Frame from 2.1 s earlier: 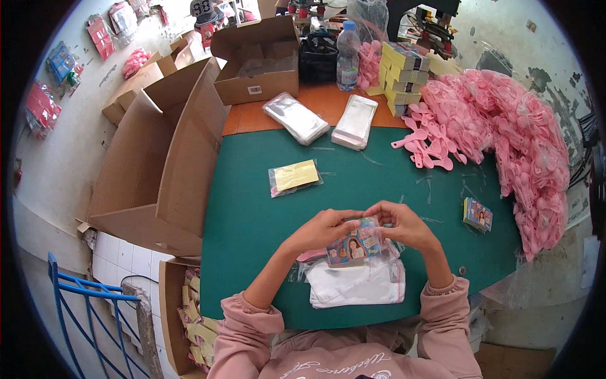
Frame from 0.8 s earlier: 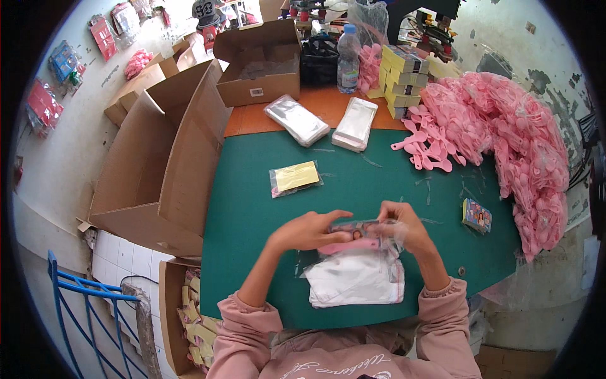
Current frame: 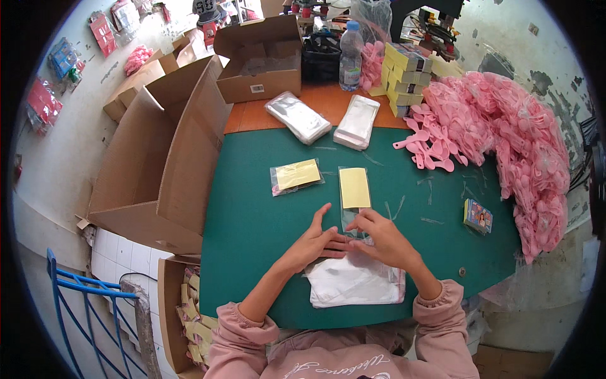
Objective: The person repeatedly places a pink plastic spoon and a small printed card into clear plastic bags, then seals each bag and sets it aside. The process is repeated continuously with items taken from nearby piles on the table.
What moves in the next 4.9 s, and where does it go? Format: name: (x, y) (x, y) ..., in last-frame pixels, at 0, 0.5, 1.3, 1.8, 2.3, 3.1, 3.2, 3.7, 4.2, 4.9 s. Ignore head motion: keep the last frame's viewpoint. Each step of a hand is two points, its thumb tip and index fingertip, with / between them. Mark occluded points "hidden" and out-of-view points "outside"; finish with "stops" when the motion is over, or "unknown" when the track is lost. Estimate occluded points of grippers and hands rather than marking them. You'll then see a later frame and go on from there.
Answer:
clear plastic bag: (355, 201) (353, 203) (348, 206) (352, 205) (350, 206) (275, 160) (268, 161) stops
printed card with yellow back: (355, 188) (353, 196) (348, 197) (352, 199) (350, 201) (273, 155) (266, 157) stops
pink plastic spoon: hidden hidden (356, 221) (362, 222) (361, 225) (287, 177) stops
clear plastic bag: hidden hidden hidden hidden hidden (360, 254) (360, 254) (360, 254) (342, 241) (357, 237)
pink plastic spoon: hidden hidden hidden hidden hidden (425, 159) (424, 161) (416, 190) (385, 212) (368, 228)
left hand: (335, 224)/(330, 208) (342, 233)/(343, 214) (337, 222)/(349, 219) (345, 232)/(341, 228) (342, 224)/(336, 220) (278, 184)/(277, 170) (273, 185)/(268, 171) (360, 251)/(359, 231) (352, 229)/(346, 224) (358, 223)/(363, 222)
right hand: (354, 245)/(350, 227) (348, 248)/(351, 239) (369, 235)/(372, 210) (368, 228)/(369, 225) (368, 218)/(372, 218) (416, 166)/(422, 153) (422, 168)/(427, 159) (432, 172)/(435, 167) (402, 192)/(407, 186) (385, 205)/(392, 196)

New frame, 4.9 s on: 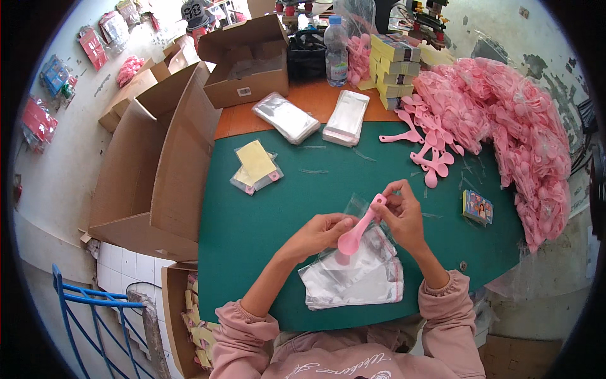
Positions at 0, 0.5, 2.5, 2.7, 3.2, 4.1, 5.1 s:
clear plastic bag: (348, 237) (351, 251) (332, 231) (333, 232) (341, 241) (339, 244) (353, 227)
pink plastic spoon: (361, 226) (345, 259) (319, 241) (321, 241) (320, 249) (319, 252) (347, 235)
printed card with yellow back: (479, 207) (479, 207) (395, 185) (376, 204) (370, 226) (351, 236) (355, 222)
left hand: (350, 222)/(356, 220) (360, 219)/(369, 232) (343, 210)/(349, 214) (344, 208)/(348, 213) (351, 226)/(355, 221) (349, 225)/(358, 209) (325, 236)/(334, 207)
right hand: (377, 201)/(383, 192) (398, 245)/(373, 233) (411, 182)/(409, 184) (397, 192)/(398, 192) (380, 215)/(386, 210) (371, 226)/(368, 223) (372, 225)/(375, 221)

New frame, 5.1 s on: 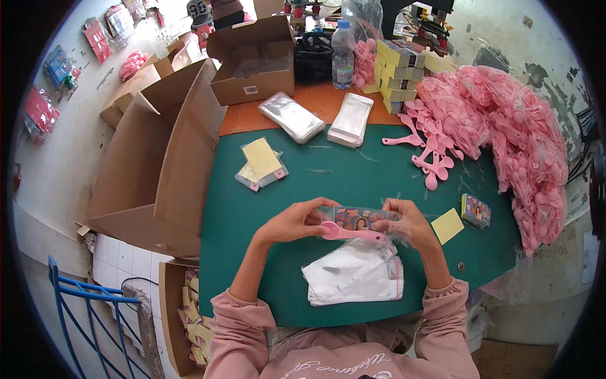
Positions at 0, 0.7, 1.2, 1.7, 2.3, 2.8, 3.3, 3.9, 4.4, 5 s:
clear plastic bag: (358, 225) (352, 197) (350, 198) (348, 202) (350, 203) (351, 199) (353, 198) (353, 201) (354, 199) (333, 196)
pink plastic spoon: (350, 233) (356, 216) (356, 215) (356, 215) (357, 215) (359, 215) (359, 217) (363, 221) (364, 219) (348, 216)
printed card with yellow back: (360, 220) (352, 186) (352, 189) (348, 190) (350, 188) (351, 188) (353, 190) (352, 195) (353, 193) (331, 190)
left hand: (330, 234)/(338, 205) (334, 214)/(334, 200) (331, 221)/(335, 207) (334, 228)/(330, 206) (344, 232)/(338, 205) (338, 231)/(338, 223) (340, 230)/(338, 221) (344, 232)/(340, 229) (345, 226)/(335, 217) (325, 207)/(329, 201)
right hand: (375, 224)/(378, 220) (356, 226)/(356, 213) (340, 242)/(342, 234) (394, 226)/(397, 223) (361, 228)/(360, 213) (369, 231)/(372, 219) (366, 234)/(365, 223) (367, 222)/(369, 224) (370, 218)/(377, 216) (370, 218)/(367, 207)

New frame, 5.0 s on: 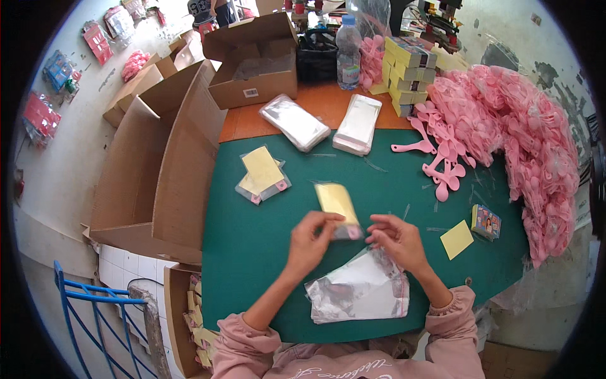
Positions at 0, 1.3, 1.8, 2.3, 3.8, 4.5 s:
clear plastic bag: (338, 210) (248, 187) stops
pink plastic spoon: (353, 231) (248, 211) stops
printed card with yellow back: (336, 204) (249, 182) stops
printed card with yellow back: (456, 240) (442, 239) (407, 239) (406, 235) (360, 246) (361, 250)
clear plastic bag: (355, 278) (363, 268) (358, 269) (360, 268) (358, 250) (355, 256)
pink plastic spoon: (436, 174) (436, 174) (436, 174) (436, 174) (428, 173) (399, 218)
left hand: (330, 220)/(334, 213) (368, 252)/(363, 241) (367, 252)/(363, 244) (365, 249)/(363, 245) (358, 241)/(366, 239) (362, 243)/(368, 242)
right hand: (377, 231)/(374, 219) (452, 245)/(449, 236) (424, 240)/(423, 225) (426, 233)/(424, 230) (427, 175)/(427, 166) (413, 203)/(409, 199)

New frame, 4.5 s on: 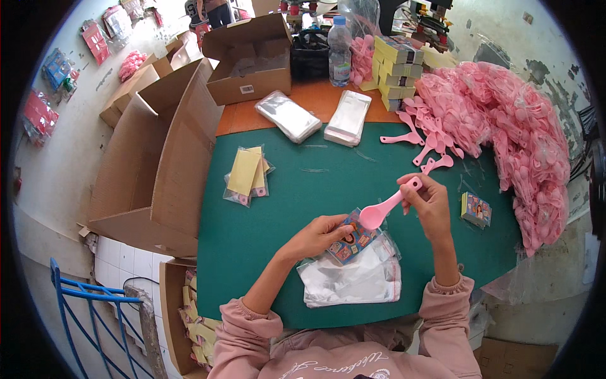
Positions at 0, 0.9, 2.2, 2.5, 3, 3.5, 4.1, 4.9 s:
printed card with yellow back: (352, 237) (355, 235) (340, 263) (345, 253) (338, 233) (331, 197) (332, 198) (335, 201)
clear plastic bag: (347, 243) (347, 244) (349, 248) (350, 241) (338, 220) (332, 205) stops
pink plastic spoon: (388, 204) hidden (374, 219) (357, 229) (330, 238) hidden hidden hidden
left hand: (353, 229)/(359, 229) (354, 229)/(361, 227) (355, 228)/(360, 234) (355, 219)/(365, 222) (342, 194)/(357, 201) (329, 229)/(346, 230) (314, 218)/(349, 229) (317, 224)/(342, 236)

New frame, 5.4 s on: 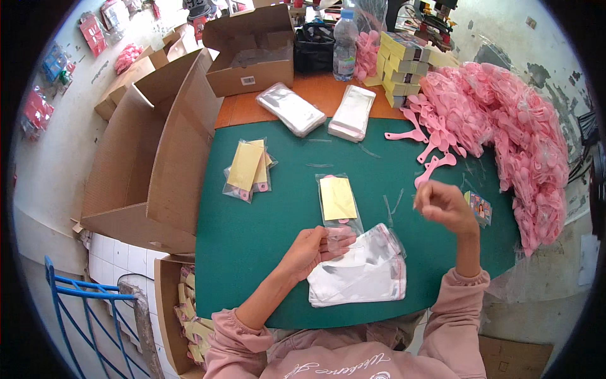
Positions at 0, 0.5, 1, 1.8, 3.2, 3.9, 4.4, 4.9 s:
printed card with yellow back: (338, 198) (338, 200) (338, 196) (339, 200) (341, 208) (291, 179) stops
clear plastic bag: (339, 208) (338, 207) (338, 200) (339, 207) (341, 207) (291, 179) stops
pink plastic spoon: (426, 172) (426, 172) (426, 172) (426, 172) (426, 172) (430, 176) (419, 172) (389, 203)
clear plastic bag: hidden hidden hidden (356, 255) (356, 255) (356, 255) (361, 246) (349, 244)
left hand: (324, 229)/(344, 231) (328, 228)/(346, 235) (329, 225)/(350, 233) (329, 228)/(342, 232) (332, 229)/(325, 229) (302, 216)/(301, 199) (355, 231)/(350, 225) (355, 224)/(352, 217)
right hand: (413, 224)/(416, 217) (349, 240)/(350, 231) (344, 247)/(346, 236) (437, 196)/(439, 191) (361, 219)/(365, 220) (440, 179)/(433, 170) (431, 180)/(429, 173) (410, 188)/(411, 182)

